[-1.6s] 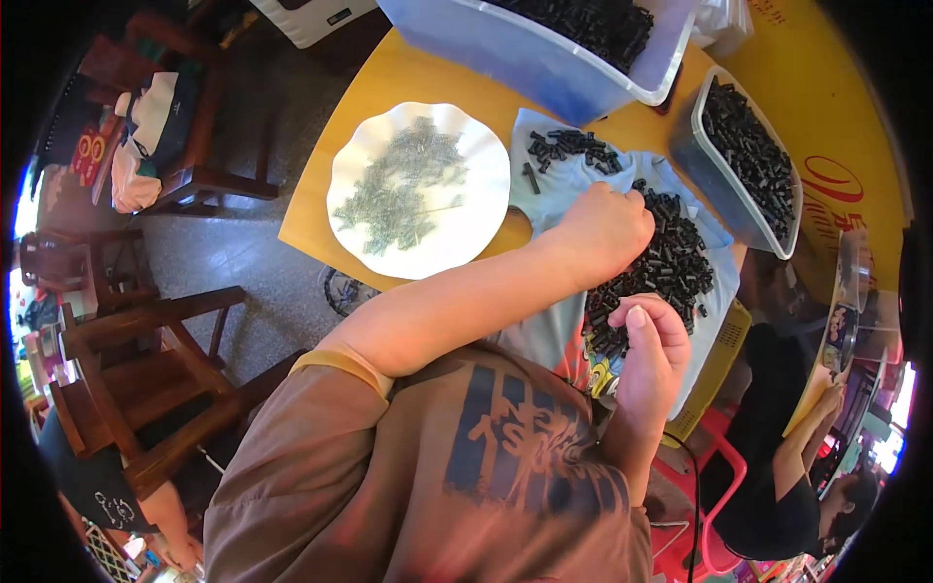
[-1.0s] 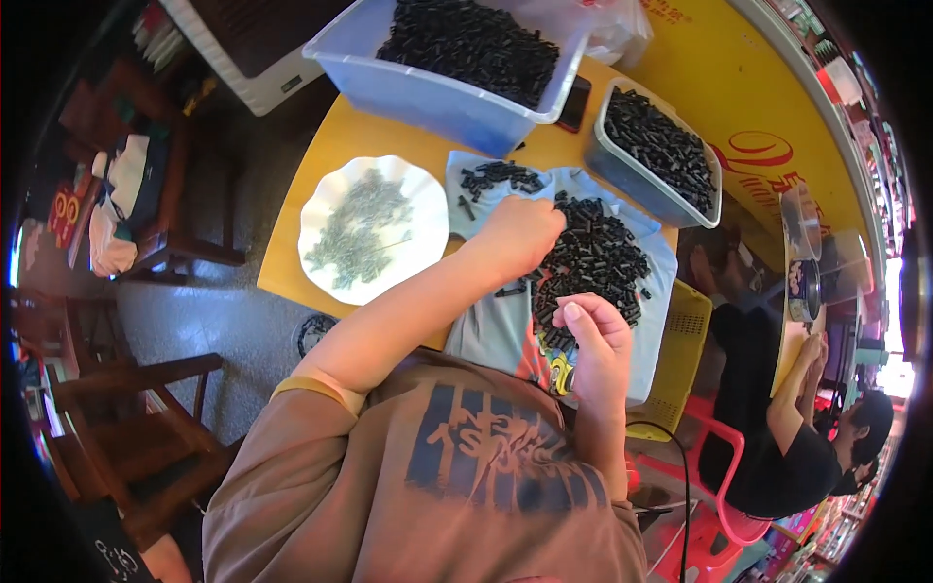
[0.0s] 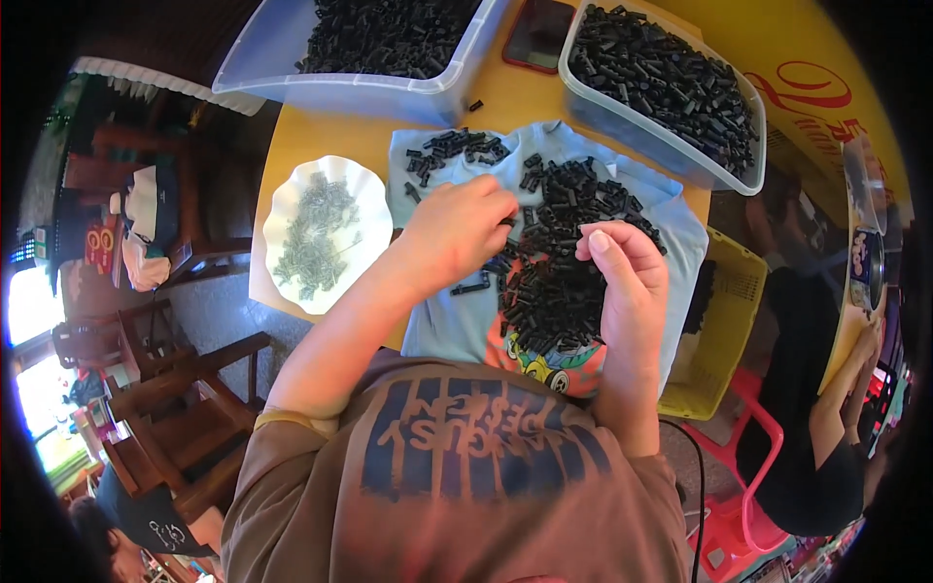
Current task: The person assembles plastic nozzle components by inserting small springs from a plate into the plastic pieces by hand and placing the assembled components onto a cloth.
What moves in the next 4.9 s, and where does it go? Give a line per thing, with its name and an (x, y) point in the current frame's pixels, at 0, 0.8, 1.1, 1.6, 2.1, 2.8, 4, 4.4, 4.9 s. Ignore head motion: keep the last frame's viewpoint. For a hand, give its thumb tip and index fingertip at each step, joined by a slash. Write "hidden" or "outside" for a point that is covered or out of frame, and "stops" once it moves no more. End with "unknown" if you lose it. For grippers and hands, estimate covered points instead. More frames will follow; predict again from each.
black plastic nozzle sleeve: hidden (491, 291) (472, 300) (466, 297) (435, 307) (436, 325) (466, 329) (508, 314) (513, 304)
small metal spring: hidden hidden hidden hidden (367, 286) (430, 316) hidden hidden hidden
left hand: (503, 228)/(507, 212) (477, 301)/(471, 284) (392, 269)/(392, 255) (360, 244)/(364, 235) (359, 293)/(357, 283) (417, 324)/(422, 309) (485, 166)/(486, 155) (481, 161)/(478, 152) (467, 251)/(477, 245)
right hand: (596, 239)/(588, 230) (496, 305)/(496, 278) (464, 311)/(466, 289) (466, 311)/(460, 292) (436, 324)/(426, 302) (440, 340)/(427, 314) (473, 348)/(460, 328) (514, 328)/(492, 312) (516, 319)/(503, 303)

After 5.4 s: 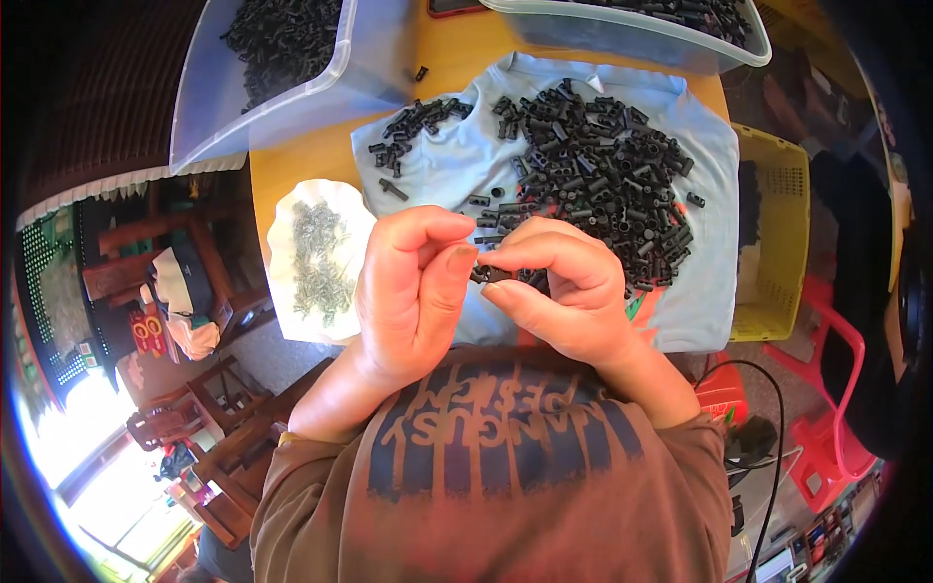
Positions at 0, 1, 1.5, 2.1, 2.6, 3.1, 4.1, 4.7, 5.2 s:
black plastic nozzle sleeve: (494, 274) (490, 279) (494, 268) (480, 267) (449, 315) (465, 325) hidden (528, 230) hidden
black plastic nozzle insert: (475, 273) (474, 265) (474, 261) hidden hidden (470, 339) hidden (525, 254) hidden
left hand: (464, 255)/(451, 217) (476, 268)/(487, 252) (474, 272)/(459, 232) (474, 272)/(477, 238) (458, 307)/(441, 272) (457, 316)/(463, 271) (461, 319)/(461, 298) (478, 305)/(486, 257) (504, 338)/(522, 307)
right hand: (490, 290)/(484, 266) (484, 297)/(482, 277) (488, 286)/(484, 260) (494, 274)/(477, 260) (461, 335)/(437, 314) (491, 335)/(452, 330) (482, 336)/(454, 338) (556, 248)/(508, 225) outside

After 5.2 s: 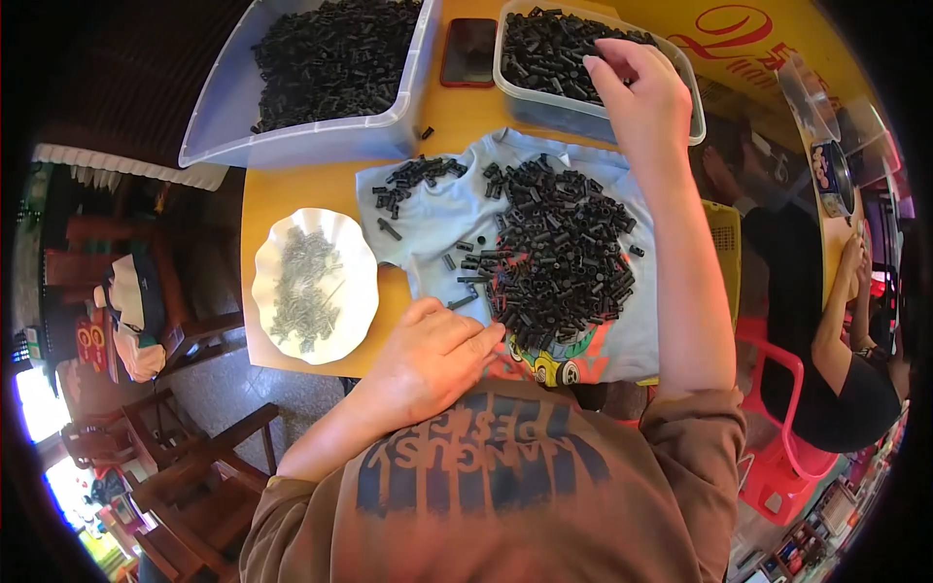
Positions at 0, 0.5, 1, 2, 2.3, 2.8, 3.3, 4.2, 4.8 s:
black plastic nozzle insert: hidden hidden hidden hidden hidden hidden (503, 309) (435, 325) (394, 334)
left hand: (481, 361)/(500, 331) (445, 283)/(457, 252) (460, 262)/(466, 242) (482, 289)/(490, 269) (485, 280)/(490, 264) (501, 271)/(503, 258) (483, 296)/(498, 294) (440, 315)/(444, 310) (383, 313)/(394, 321)
right hand: (595, 64)/(602, 48) (565, 253)/(571, 242) (561, 253)/(563, 244) (583, 250)/(587, 243) (582, 250)/(586, 242) (584, 250)/(587, 240) (528, 314)/(535, 285) (493, 297)/(494, 278) (477, 246)/(477, 241)

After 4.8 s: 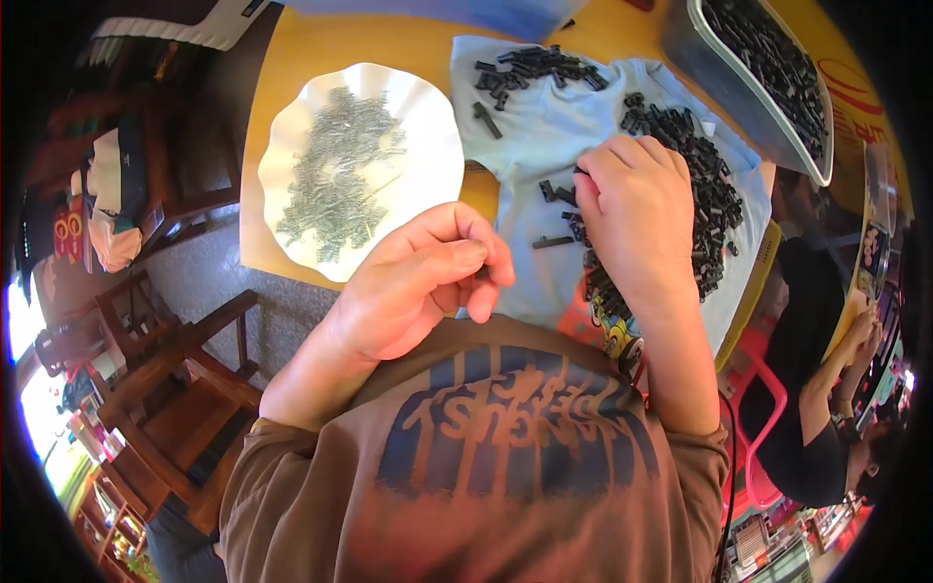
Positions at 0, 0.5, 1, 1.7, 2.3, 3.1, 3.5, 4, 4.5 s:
black plastic nozzle sleeve: (579, 171) (578, 270) (539, 289) (548, 280) (553, 263) (555, 277) (567, 295) (565, 299) (568, 304)
small metal spring: hidden hidden hidden hidden (534, 277) (516, 299) (532, 306) (556, 304) (560, 302)
black plastic nozzle insert: (483, 273) hidden hidden hidden hidden (449, 293) (469, 292) (479, 289) (500, 317)
left hand: (474, 240)/(482, 252) (367, 194)/(366, 182) (392, 163)/(382, 159) (399, 176)/(402, 171) (511, 273)/(531, 256) (510, 308)/(510, 281) (509, 311)/(510, 288) (529, 306)/(538, 279) (536, 297)/(553, 277)
right hand: (593, 180)/(596, 175) (575, 281)/(583, 264) (537, 302)/(543, 285) (547, 293)/(546, 277) (561, 275)/(559, 245) (577, 296)/(543, 246) (551, 317)/(547, 276) (541, 309)/(576, 292) (544, 309)/(568, 293)

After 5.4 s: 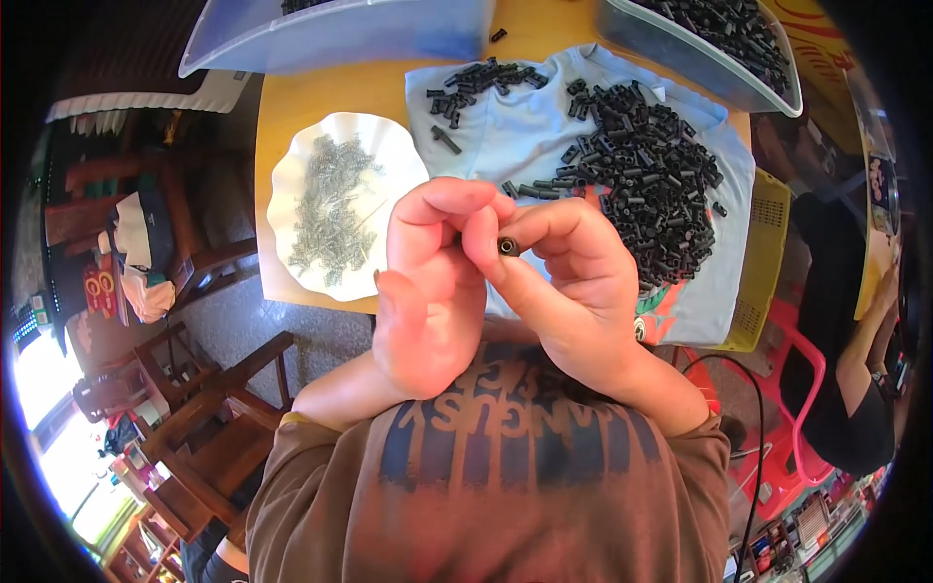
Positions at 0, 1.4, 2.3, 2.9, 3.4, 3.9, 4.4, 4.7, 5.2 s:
black plastic nozzle sleeve: (507, 246) (545, 250) (534, 281) (526, 280) (522, 281) (518, 281) (526, 252) (699, 5) hidden
small metal spring: (507, 246) (545, 250) hidden hidden hidden hidden hidden hidden hidden
black plastic nozzle insert: (458, 239) (488, 248) (526, 277) hidden hidden (520, 292) hidden hidden hidden
left hand: (365, 297)/(478, 178) (492, 267)/(494, 224) (511, 287)/(545, 242) (504, 296)/(539, 237) (520, 288)/(535, 232) (520, 290)/(521, 240) (520, 293)/(520, 206) (503, 287)/(515, 229) (496, 208)/(511, 179)
right hand: (490, 264)/(502, 239) (526, 267)/(540, 240) (527, 303)/(540, 277) (535, 291)/(530, 269) (541, 275)/(516, 269) (539, 267)/(505, 271) (545, 262)/(521, 246) (703, 12)/(712, 10) (634, 235)/(645, 215)

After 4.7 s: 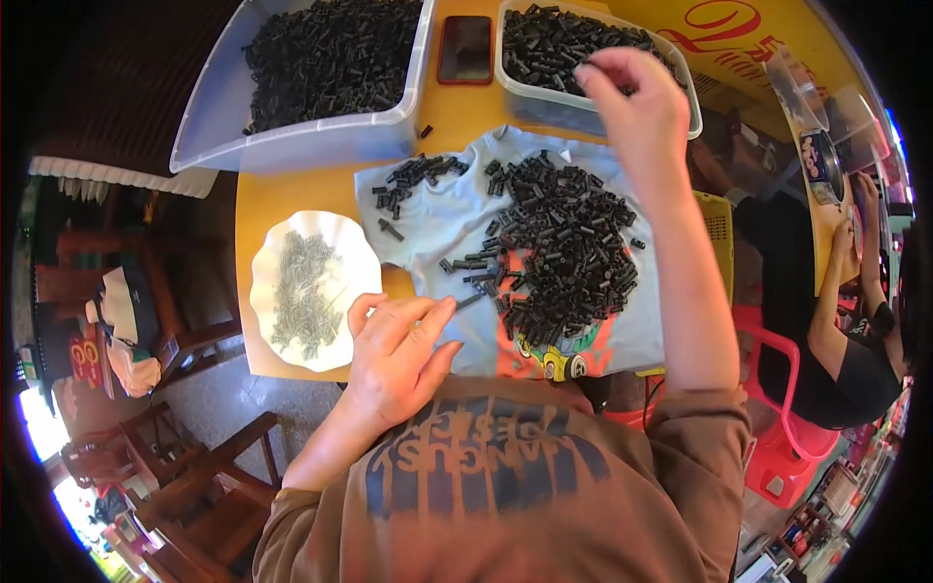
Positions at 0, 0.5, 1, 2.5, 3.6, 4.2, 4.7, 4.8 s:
black plastic nozzle sleeve: hidden hidden hidden (470, 329) (497, 322) (459, 329) stops
left hand: (448, 346)/(447, 298) (436, 282)/(444, 257) (436, 279)/(444, 262) (392, 228)/(389, 221) (328, 257)/(325, 254) (319, 295)/(313, 281) (334, 293)/(333, 274) (312, 296)/(306, 274)
right hand: (586, 74)/(596, 67) (548, 285)/(553, 267) (547, 279)/(548, 266) (472, 343)/(470, 324) (490, 340)/(482, 317) (459, 347)/(448, 325) stops

